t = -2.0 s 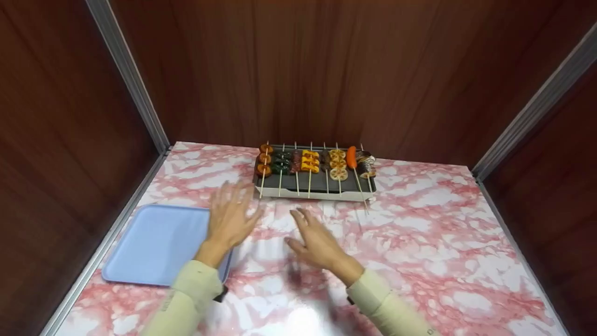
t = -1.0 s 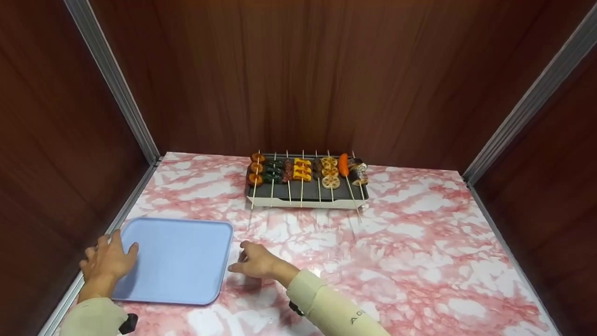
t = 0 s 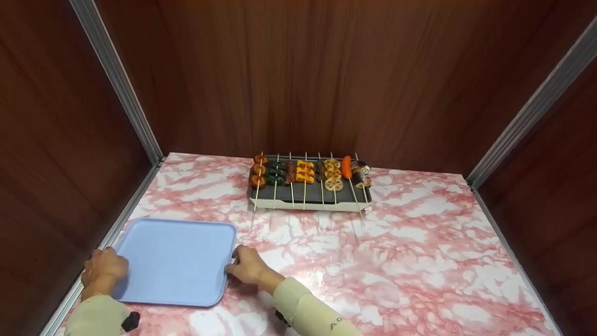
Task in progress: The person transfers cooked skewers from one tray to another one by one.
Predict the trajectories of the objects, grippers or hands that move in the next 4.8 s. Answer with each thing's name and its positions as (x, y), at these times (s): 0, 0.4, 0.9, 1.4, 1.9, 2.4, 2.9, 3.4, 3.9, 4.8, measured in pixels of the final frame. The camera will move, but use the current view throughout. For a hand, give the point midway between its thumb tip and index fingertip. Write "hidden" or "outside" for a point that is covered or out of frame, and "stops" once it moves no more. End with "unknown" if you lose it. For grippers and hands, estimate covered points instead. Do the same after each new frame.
light blue plastic tray: (173, 261) (174, 265) (186, 261) (211, 259) (233, 255) (256, 253) (278, 254) (295, 254) (311, 256) (322, 256)
right hand: (235, 262) (239, 263) (255, 257) (280, 254) (301, 253) (322, 254) (343, 255) (358, 253) (373, 254) (382, 253)

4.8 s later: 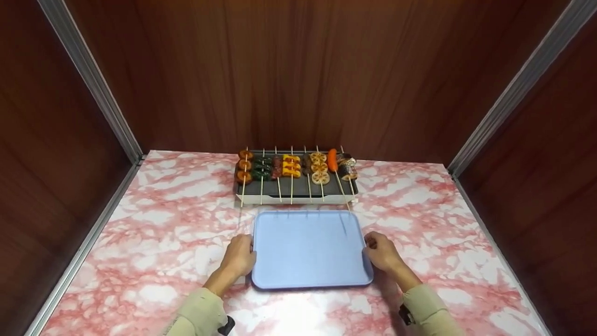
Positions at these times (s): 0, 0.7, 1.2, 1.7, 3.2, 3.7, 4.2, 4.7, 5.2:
dark and silver fish chunk skewer: (347, 168) (347, 168) (347, 168) (347, 168) (346, 168) (347, 169) (359, 171) (368, 180) (376, 191)
left hand: (257, 248) (263, 230) (263, 235) stops
right hand: (369, 243) (368, 243) (367, 243) (368, 241) (357, 186) (360, 189) (366, 192) (378, 205) (386, 218)

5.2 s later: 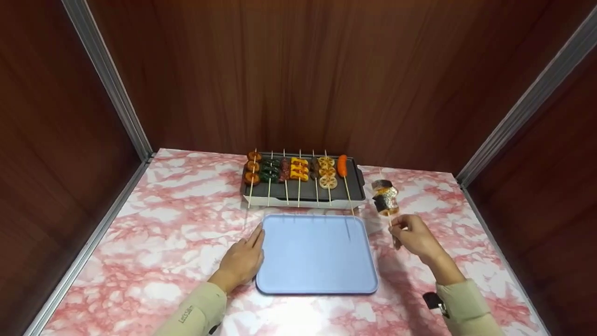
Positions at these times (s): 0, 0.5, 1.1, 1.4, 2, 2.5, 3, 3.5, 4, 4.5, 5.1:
dark and silver fish chunk skewer: (385, 198) (384, 216) (372, 235) (370, 239) stops
right hand: (394, 225) (394, 244) (384, 264) (382, 268) (379, 268) (381, 263) (386, 247) (384, 216) (368, 202) (358, 199) (356, 201)

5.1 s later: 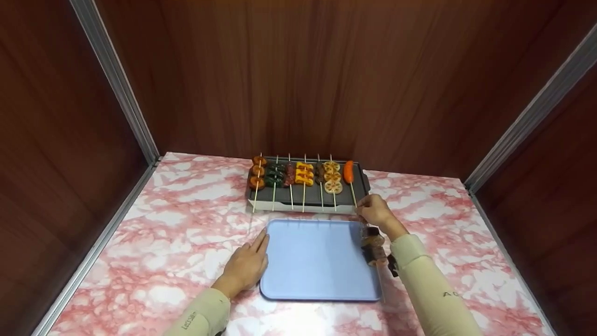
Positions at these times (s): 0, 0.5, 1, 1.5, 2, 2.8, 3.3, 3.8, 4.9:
orange sausage skewer: (349, 172) (354, 172) (357, 178) (365, 182) (373, 192) (372, 218) (366, 228) (363, 235) (356, 239)
right hand: (362, 207) (363, 213) (368, 220) (377, 229) (388, 243) (391, 271) (387, 281) (385, 286) (378, 289)

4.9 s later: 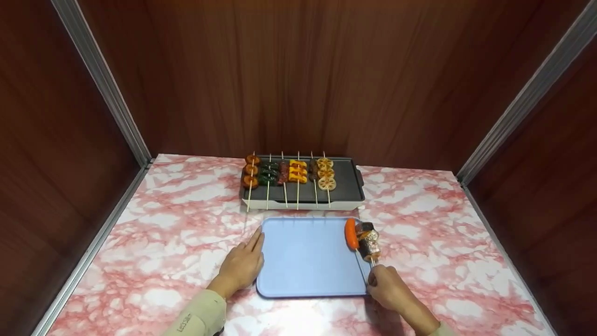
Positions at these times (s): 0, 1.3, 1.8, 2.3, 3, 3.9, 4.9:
lotus root slice skewer: (326, 174) (326, 174) (326, 174) (326, 174) (326, 174) (325, 174) (342, 171)
right hand: (373, 283) (383, 258) (385, 219) (372, 195) (345, 191) (335, 192) (351, 191)

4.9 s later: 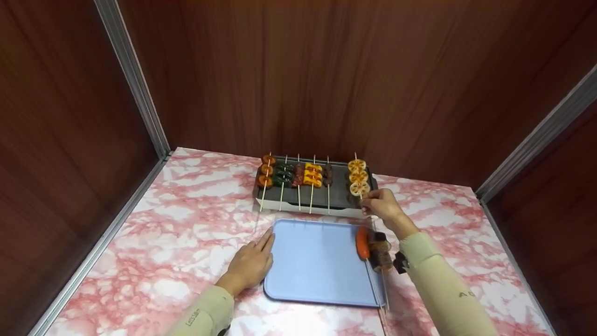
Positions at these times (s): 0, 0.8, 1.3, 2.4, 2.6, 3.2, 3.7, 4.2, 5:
lotus root slice skewer: (358, 178) (379, 188) (379, 205) (358, 251) (352, 253) stops
right hand: (366, 199) (388, 217) (389, 235) (366, 280) (362, 282) (358, 284) (374, 278) (395, 280) (390, 287)

